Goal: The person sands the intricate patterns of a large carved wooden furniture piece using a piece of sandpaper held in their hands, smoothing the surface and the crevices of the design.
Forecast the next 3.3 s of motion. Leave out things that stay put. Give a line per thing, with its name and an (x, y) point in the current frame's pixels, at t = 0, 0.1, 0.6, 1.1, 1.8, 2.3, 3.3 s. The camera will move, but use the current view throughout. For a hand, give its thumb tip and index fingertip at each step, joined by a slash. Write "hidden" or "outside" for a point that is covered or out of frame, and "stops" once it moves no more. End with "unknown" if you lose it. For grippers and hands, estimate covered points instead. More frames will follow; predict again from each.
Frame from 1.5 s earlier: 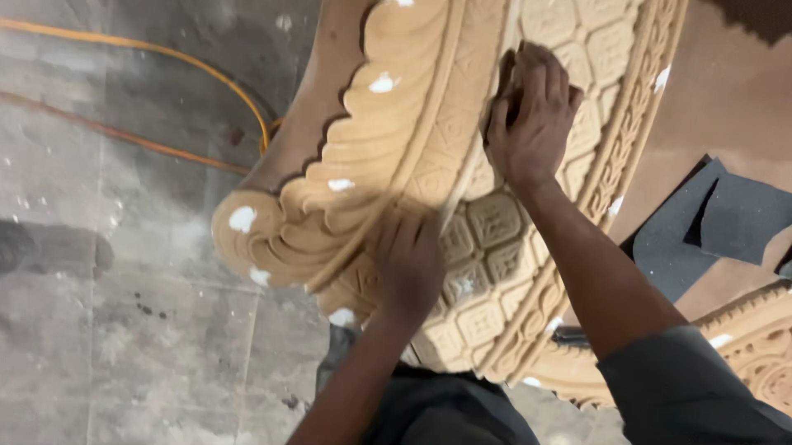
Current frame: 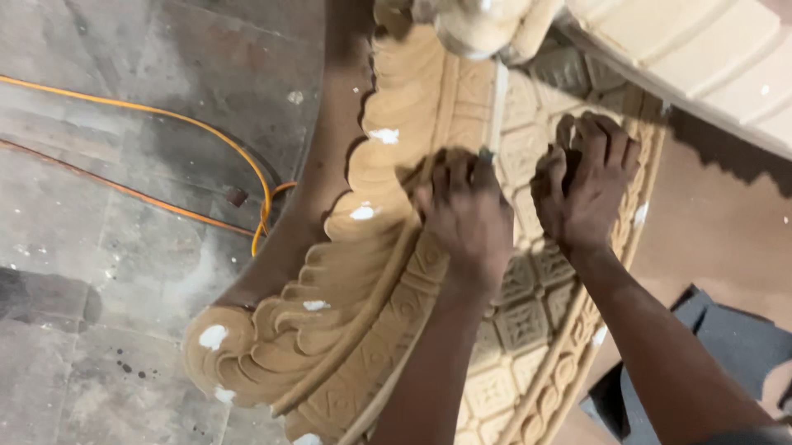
small dark folded sandpaper piece: (484, 158) (487, 133) hidden hidden hidden hidden (434, 295)
left hand: (487, 163)/(490, 142) (492, 140)/(492, 123) (499, 73)/(498, 68) (500, 89)/(504, 99) (492, 78)/(493, 76) (502, 82)/(502, 85) (420, 297)/(423, 285)
right hand: (560, 155)/(580, 125) (557, 152)/(579, 126) (547, 155)/(570, 123) (550, 153)/(563, 123) (550, 149)/(563, 119) (554, 148)/(567, 118) (555, 156)/(569, 126)

